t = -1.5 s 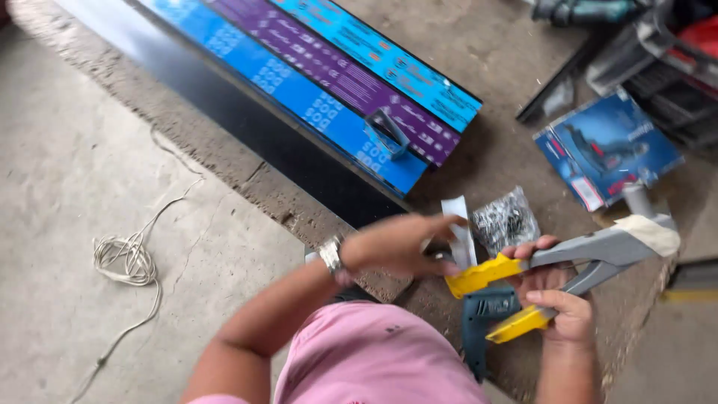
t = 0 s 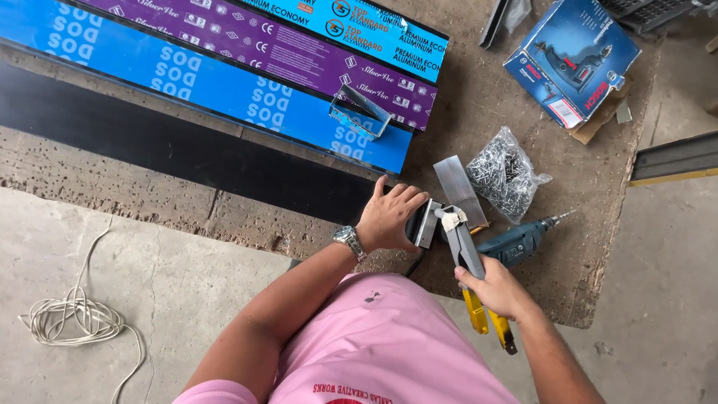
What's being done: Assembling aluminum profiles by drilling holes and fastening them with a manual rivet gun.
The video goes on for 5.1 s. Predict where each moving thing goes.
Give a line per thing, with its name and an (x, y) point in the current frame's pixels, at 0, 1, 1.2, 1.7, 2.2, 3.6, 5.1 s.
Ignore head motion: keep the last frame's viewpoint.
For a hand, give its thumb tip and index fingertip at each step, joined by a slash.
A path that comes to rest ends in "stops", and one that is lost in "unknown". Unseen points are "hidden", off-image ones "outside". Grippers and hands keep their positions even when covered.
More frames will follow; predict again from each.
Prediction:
rivet gun with yellow handles: (469, 264) (448, 216) (444, 199) (437, 201) (455, 192) (449, 181) outside
left hand: (416, 255)/(426, 200) (413, 252)/(426, 199) (414, 251)/(427, 199) (412, 251)/(426, 198) (411, 251)/(426, 199) (413, 250)/(426, 198) (626, 181)/(600, 187)
right hand: (454, 269)/(458, 268) (439, 268)/(458, 268) (435, 260)/(458, 259) (446, 272)/(458, 256) (455, 275)/(463, 258) (443, 268)/(463, 257) (595, 274)/(562, 246)

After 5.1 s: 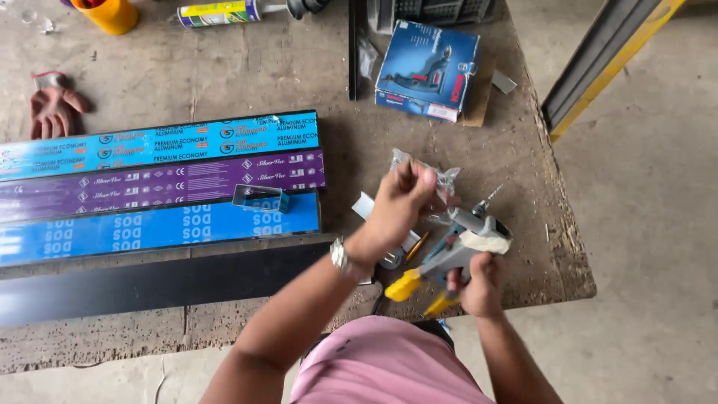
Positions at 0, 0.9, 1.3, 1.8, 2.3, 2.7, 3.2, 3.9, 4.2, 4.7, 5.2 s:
rivet gun with yellow handles: (458, 256) (433, 264) (480, 228) (553, 242) (515, 235) stops
teal electric drill: (469, 222) (469, 222) (469, 222) (469, 222) (453, 249) (496, 270) (428, 306) (397, 301) (378, 285) (378, 286) (364, 281)
left hand: (436, 167)/(433, 178) (418, 217)/(408, 220) (430, 277)/(434, 248) (368, 279)/(379, 219) (363, 293)/(347, 232) (358, 293)/(342, 229) (357, 291)/(347, 237) stops
right hand: (487, 250)/(460, 237) (463, 268)/(436, 247) (537, 238)/(479, 203) (529, 229)/(571, 218) (409, 269)/(466, 230) (465, 290)/(480, 269) (417, 337)/(428, 286) (377, 331)/(391, 274) (363, 308)/(368, 264) (364, 311)/(372, 260) (353, 300)/(359, 270)

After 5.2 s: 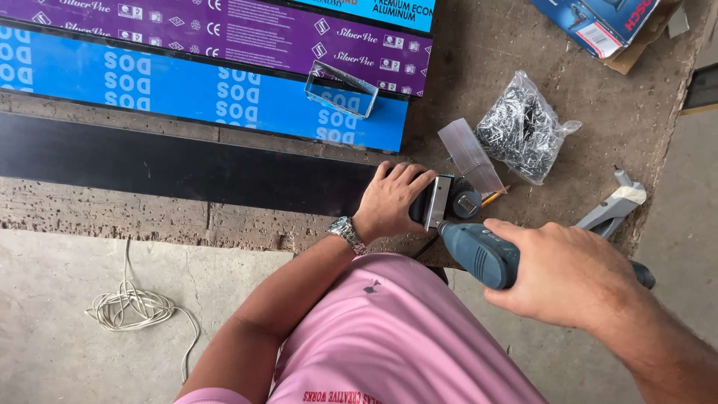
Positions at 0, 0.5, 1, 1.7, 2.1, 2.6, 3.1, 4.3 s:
rivet gun with yellow handles: (606, 213) (606, 213) (606, 213) (606, 213) (613, 223) (649, 315) (465, 286) (449, 263)
teal electric drill: (482, 254) (483, 257) (485, 253) (538, 189) (527, 202) stops
right hand: (494, 290)/(491, 246) (499, 296)/(485, 231) (502, 292)/(490, 228) (509, 203)/(556, 183) (597, 219)/(622, 227) (653, 322)/(619, 293) (439, 272)/(445, 288) (428, 273)/(444, 287)

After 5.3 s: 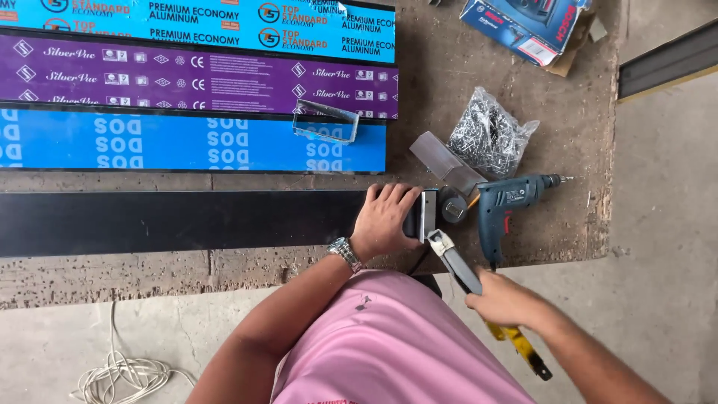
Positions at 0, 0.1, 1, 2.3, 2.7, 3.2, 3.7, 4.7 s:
rivet gun with yellow handles: (471, 286) (469, 281) (460, 286) (595, 204) stops
long black aluminum profile: (208, 220) (208, 220) (208, 220) (179, 214) (148, 247) (36, 373) outside (86, 255)
left hand: (415, 245)/(418, 192) (416, 244)/(419, 191) (416, 246)/(418, 189) (236, 224)/(203, 246) (201, 261)/(174, 298) outside outside outside
right hand: (462, 294)/(478, 280) (462, 301)/(481, 288) (444, 300)/(459, 288) (399, 215)/(410, 166) (374, 304)/(370, 236) outside outside (479, 240)/(464, 189)

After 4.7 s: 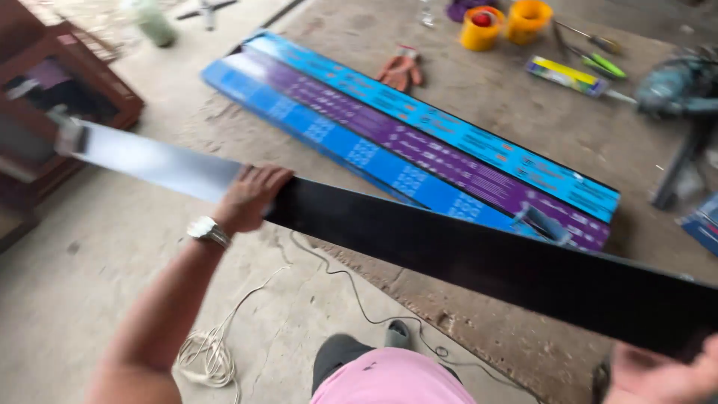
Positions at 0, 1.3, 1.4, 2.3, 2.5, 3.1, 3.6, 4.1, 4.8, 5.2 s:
long black aluminum profile: (359, 224) (376, 242) (379, 247) stops
short rectangular aluminum tube offcut: (542, 226) (542, 226) (542, 226) (542, 226) (542, 226) (542, 226) (542, 226) (564, 270) (629, 322) (612, 353)
silver aluminum angle bracket: (627, 326) (627, 326) (623, 315) (612, 358) (576, 352) (612, 322) stops
orange pencil: (653, 389) (653, 389) (653, 389) (653, 389) (653, 389) (653, 389) (670, 384) (690, 378) (707, 377) (677, 367)
left hand: (263, 210)/(292, 172) (496, 352)/(542, 314) (509, 357)/(554, 320) (576, 349)/(615, 300) (548, 358)/(609, 309) (635, 374)/(619, 286) (576, 289)/(551, 248) (551, 263)/(588, 267) (616, 285)/(647, 330) (615, 381)/(605, 336)
right hand: (690, 327)/(677, 297) (663, 357)/(668, 354) (634, 335)/(645, 330) (643, 348)/(636, 346) (600, 343)/(601, 333) outside (648, 389)/(641, 384) (688, 387)/(691, 378) (683, 350)/(668, 335) (669, 356)/(641, 353)

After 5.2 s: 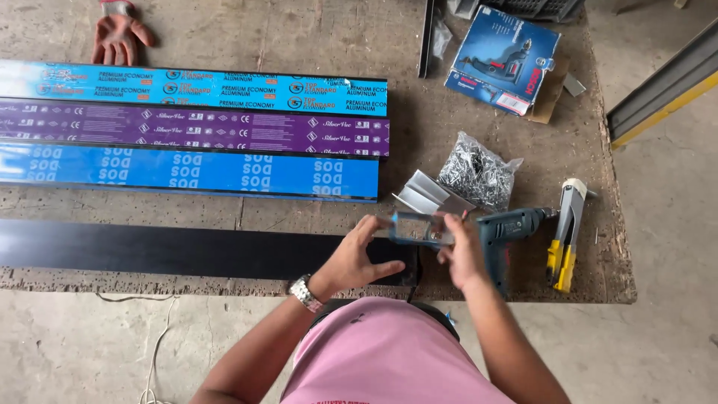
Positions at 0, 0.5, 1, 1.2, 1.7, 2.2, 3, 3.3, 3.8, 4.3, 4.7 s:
short rectangular aluminum tube offcut: (421, 229) (407, 258) (402, 262) (403, 262) (404, 253) (400, 253) (399, 253) (403, 256) (441, 253) (384, 237) (389, 249)
orange pencil: (451, 221) (440, 219) (427, 269) (427, 265) (435, 272) (450, 272) (442, 266) (436, 264) (479, 254) hidden hidden
left hand: (404, 268)/(390, 230) (402, 293)/(410, 222) (402, 300)/(394, 224) (396, 296)/(396, 224) (402, 288)/(402, 222) (394, 284)/(399, 223) (397, 285)/(399, 225) (416, 280)/(408, 226) (447, 277)/(444, 220) (390, 275)/(384, 211) (401, 287)/(389, 226)
right hand: (446, 214)/(434, 219) (410, 229)/(424, 208) (411, 292)/(420, 233) (409, 292)/(426, 232) (413, 275)/(416, 261) (428, 274)/(427, 265) (426, 268)/(421, 264) (421, 266)/(417, 261) (466, 262)/(457, 259) outside (505, 267)/(494, 254)

